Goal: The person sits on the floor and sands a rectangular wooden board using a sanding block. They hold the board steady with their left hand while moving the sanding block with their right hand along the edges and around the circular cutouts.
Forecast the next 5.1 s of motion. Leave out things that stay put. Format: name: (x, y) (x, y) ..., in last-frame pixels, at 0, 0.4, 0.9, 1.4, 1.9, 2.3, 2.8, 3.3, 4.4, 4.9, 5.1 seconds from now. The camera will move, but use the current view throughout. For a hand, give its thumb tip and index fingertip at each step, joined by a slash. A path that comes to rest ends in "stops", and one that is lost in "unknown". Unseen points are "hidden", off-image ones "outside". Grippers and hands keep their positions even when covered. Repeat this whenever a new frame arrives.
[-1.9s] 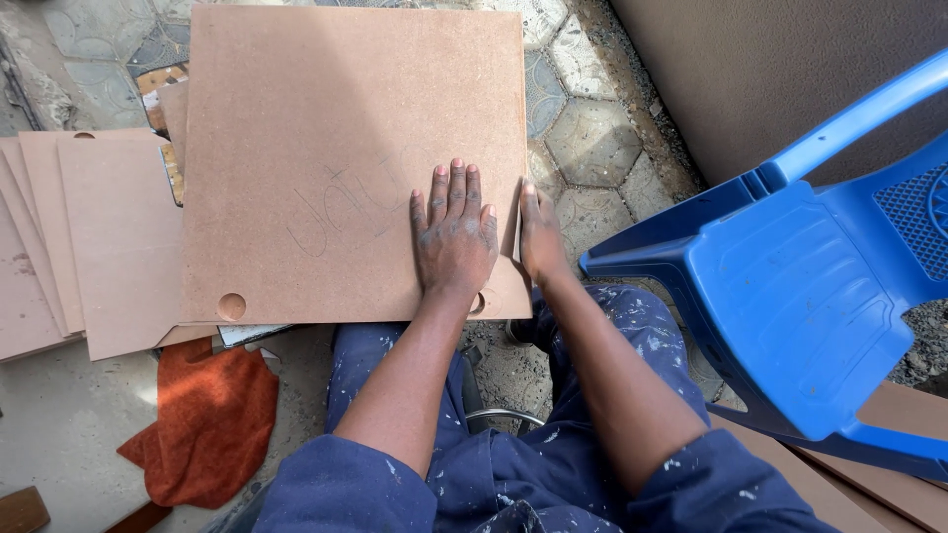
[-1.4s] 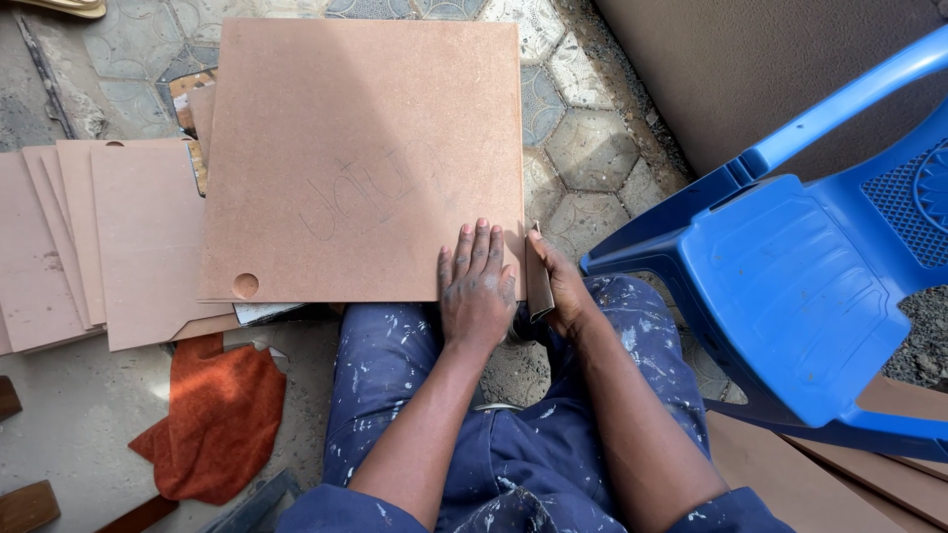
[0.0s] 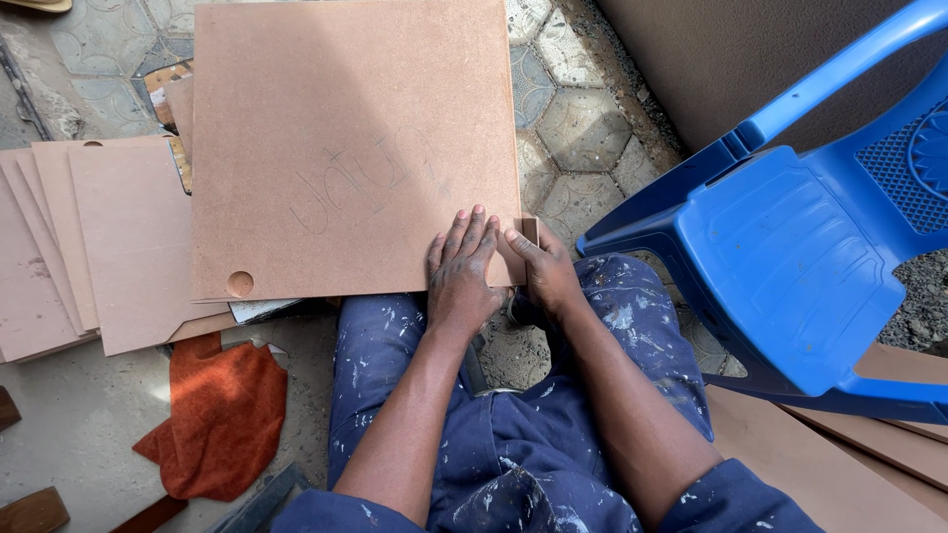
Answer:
large brown MDF board with two round cutouts: (355, 144) (360, 143) (354, 142) (356, 146) (350, 144) (353, 130) (358, 142) (333, 120) (332, 128) (328, 133) (327, 138)
folded grey-brown sandpaper: (529, 244) (542, 266) (517, 241) (513, 230) (523, 232) (541, 236) (529, 268) (490, 223) (461, 188) (494, 202) (506, 229)
left hand: (507, 296)/(496, 222) (529, 279)/(498, 220) (495, 239)/(489, 213) (483, 228)/(483, 204) (476, 228)/(486, 217) (456, 253)/(466, 262) (463, 249)/(470, 250) (442, 233)/(461, 255) (427, 182)/(390, 149) stops
right hand: (506, 225)/(520, 208) (530, 222)/(517, 238) (512, 213)/(541, 207) (482, 217)/(529, 185) (497, 222)/(571, 189) (549, 229)/(604, 186) (514, 263)/(553, 231) (466, 235)/(499, 189) (434, 203)/(458, 153) (482, 237)/(485, 198) (504, 269)/(479, 235)

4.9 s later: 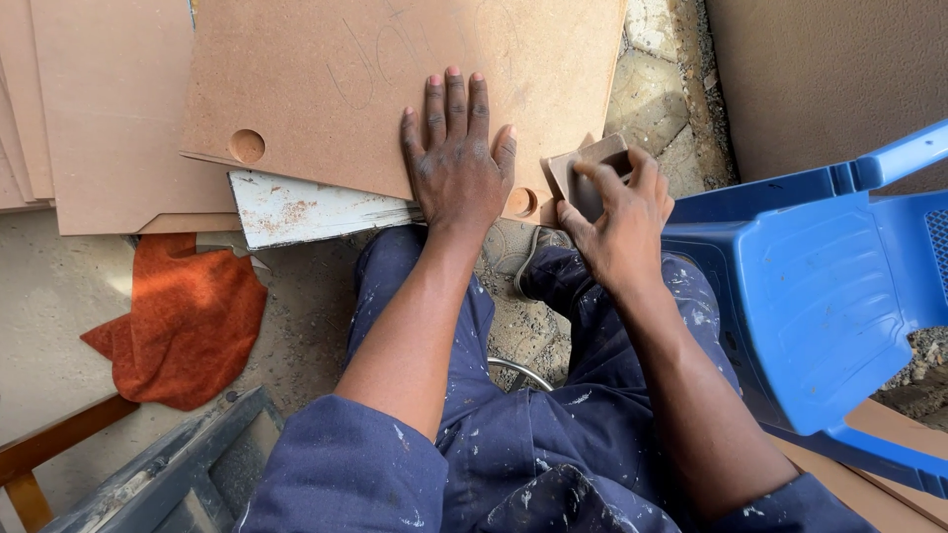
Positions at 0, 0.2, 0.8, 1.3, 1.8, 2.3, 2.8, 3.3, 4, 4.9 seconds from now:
folded grey-brown sandpaper: (587, 175) (592, 209) (587, 204) (589, 196) (575, 219) (602, 202) (586, 207) (593, 219) (586, 245) (570, 198)
left hand: (512, 128)/(478, 74) (512, 127)/(478, 74) (523, 137)/(477, 75) (526, 132)/(479, 74) (524, 132)/(477, 74) (525, 133)/(478, 74) (524, 133)/(478, 73) (526, 135)/(479, 74) (526, 133)/(479, 74) (519, 150)/(486, 105)
right hand: (561, 211)/(576, 167) (573, 253)/(558, 208) (560, 205)/(554, 180) (549, 202)/(552, 172) (554, 254)/(539, 215) (546, 221)/(569, 193) (538, 188)/(599, 166) (550, 205)/(594, 196) (556, 208)/(600, 220) (541, 178)/(595, 163)

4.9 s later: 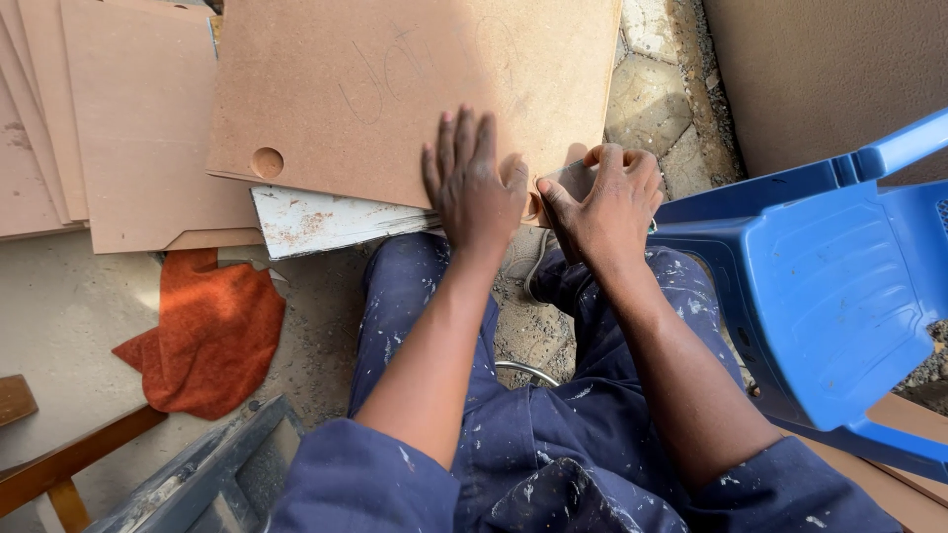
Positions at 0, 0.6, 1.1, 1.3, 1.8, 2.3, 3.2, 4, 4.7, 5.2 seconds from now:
folded grey-brown sandpaper: (572, 201) (586, 244) (590, 249) (590, 249) (591, 249) (593, 250) (595, 249) (578, 242) (580, 248) (567, 232)
left hand: (521, 158)/(488, 117) (518, 181)/(533, 194) (498, 170)/(522, 203) (502, 169)/(526, 207) (500, 170)/(528, 205) (501, 167)/(509, 191) (505, 173)/(508, 198) (520, 169)/(520, 190) stops
right hand: (542, 184)/(594, 167) (556, 203)/(624, 195) (559, 208)/(625, 202) (558, 207)/(623, 199) (557, 205)/(603, 194) (557, 204)/(598, 194) (559, 205)/(601, 199) (552, 197)/(585, 204) (554, 207)/(576, 207) (543, 189)/(566, 192)

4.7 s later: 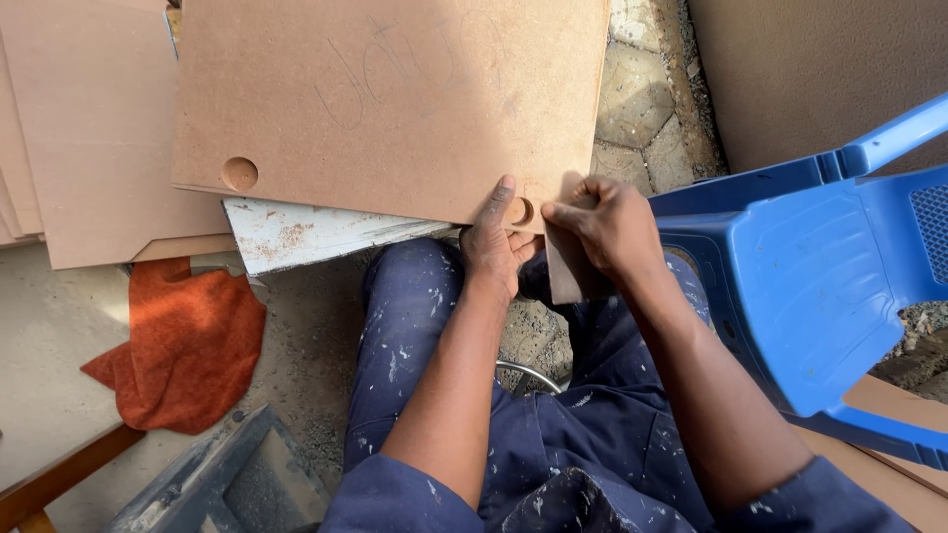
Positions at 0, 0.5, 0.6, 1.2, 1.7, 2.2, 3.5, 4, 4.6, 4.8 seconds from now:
folded grey-brown sandpaper: (575, 255) (561, 239) (568, 243) (561, 278) (555, 281) (555, 274) (546, 285) (554, 287) (558, 275) (555, 283)
left hand: (512, 174)/(515, 194) (513, 179)/(515, 198) (513, 176)/(515, 197) (515, 178)/(514, 196) (519, 177)/(518, 194) (516, 177)/(514, 193) (494, 183)/(535, 201) stops
right hand: (547, 213)/(569, 213) (535, 195)/(558, 197) (544, 202)/(565, 201) (537, 235)/(559, 243) (540, 229)/(560, 243) (540, 226)/(561, 240) (544, 222)/(551, 244) (547, 224)/(560, 247) (548, 222)/(565, 252) (554, 220)/(568, 250)

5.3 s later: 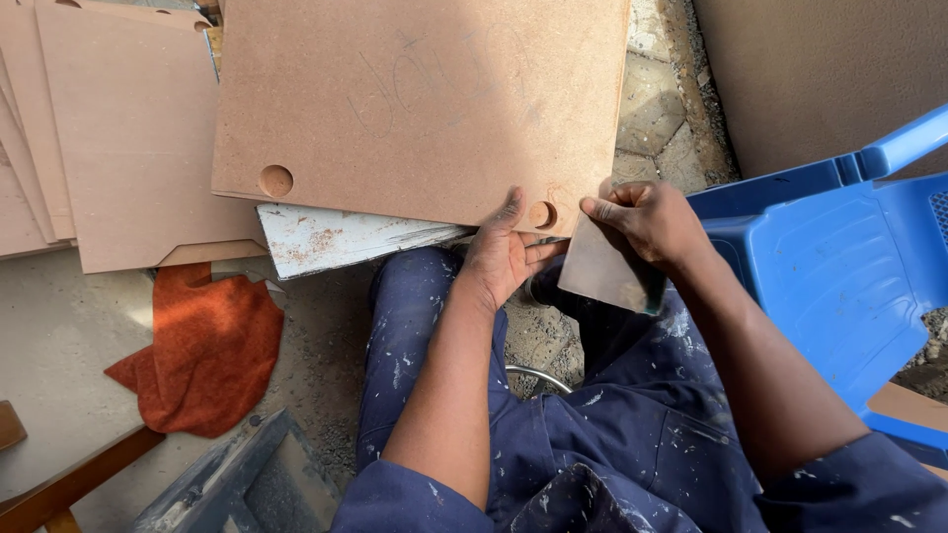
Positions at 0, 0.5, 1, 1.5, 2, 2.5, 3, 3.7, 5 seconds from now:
folded grey-brown sandpaper: (609, 261) (616, 251) (592, 215) (587, 215) (608, 212) (602, 217) (578, 204) (593, 223) (590, 233)
left hand: (519, 184)/(554, 199) (532, 188)/(534, 199) (535, 190)/(535, 200) (536, 191)/(536, 199) (535, 187)/(535, 196) (532, 182)/(539, 193) stops
right hand: (591, 207)/(609, 229) (576, 211)/(591, 217) (548, 169)/(568, 168) (548, 254)/(590, 200) (628, 220)/(611, 215) (582, 236)/(580, 218) (559, 225)/(551, 204) (577, 246)/(573, 228) (586, 238)/(570, 241)

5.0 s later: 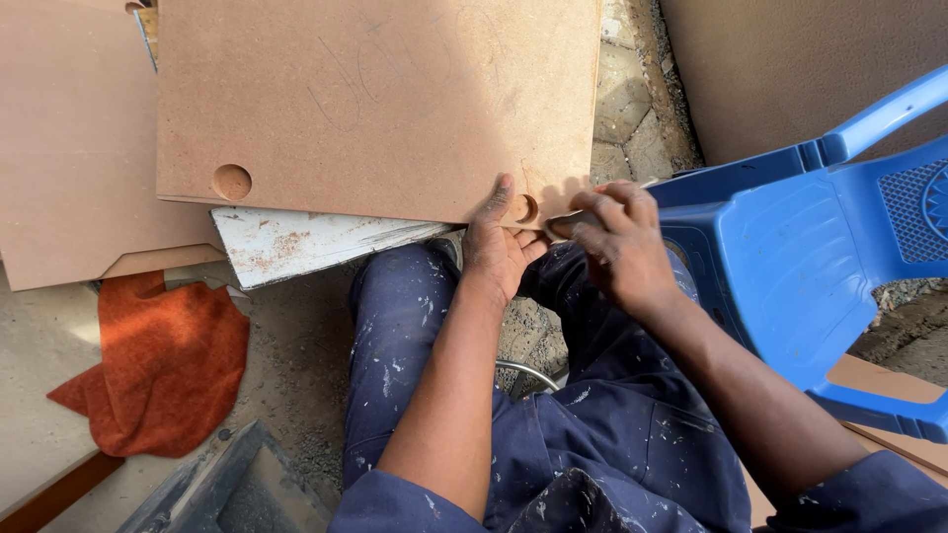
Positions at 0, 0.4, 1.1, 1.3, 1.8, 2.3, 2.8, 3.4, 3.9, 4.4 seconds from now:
large brown MDF board with two round cutouts: (379, 44) (380, 42) (384, 41) (383, 41) (388, 42) (383, 39) (386, 39) (391, 35) stops
folded grey-brown sandpaper: (578, 224) (575, 224) (591, 218) (578, 215) (592, 220) (570, 194) (581, 206) (560, 177) (586, 215) (569, 196)
right hand: (574, 228)/(558, 233) (555, 237)/(545, 241) (587, 229)/(568, 227) (575, 236)/(554, 224) (584, 237)/(570, 232) (555, 212)/(544, 206) (567, 224)/(557, 218) (542, 198)/(534, 191) (568, 241)/(564, 227) (550, 226)/(548, 203)

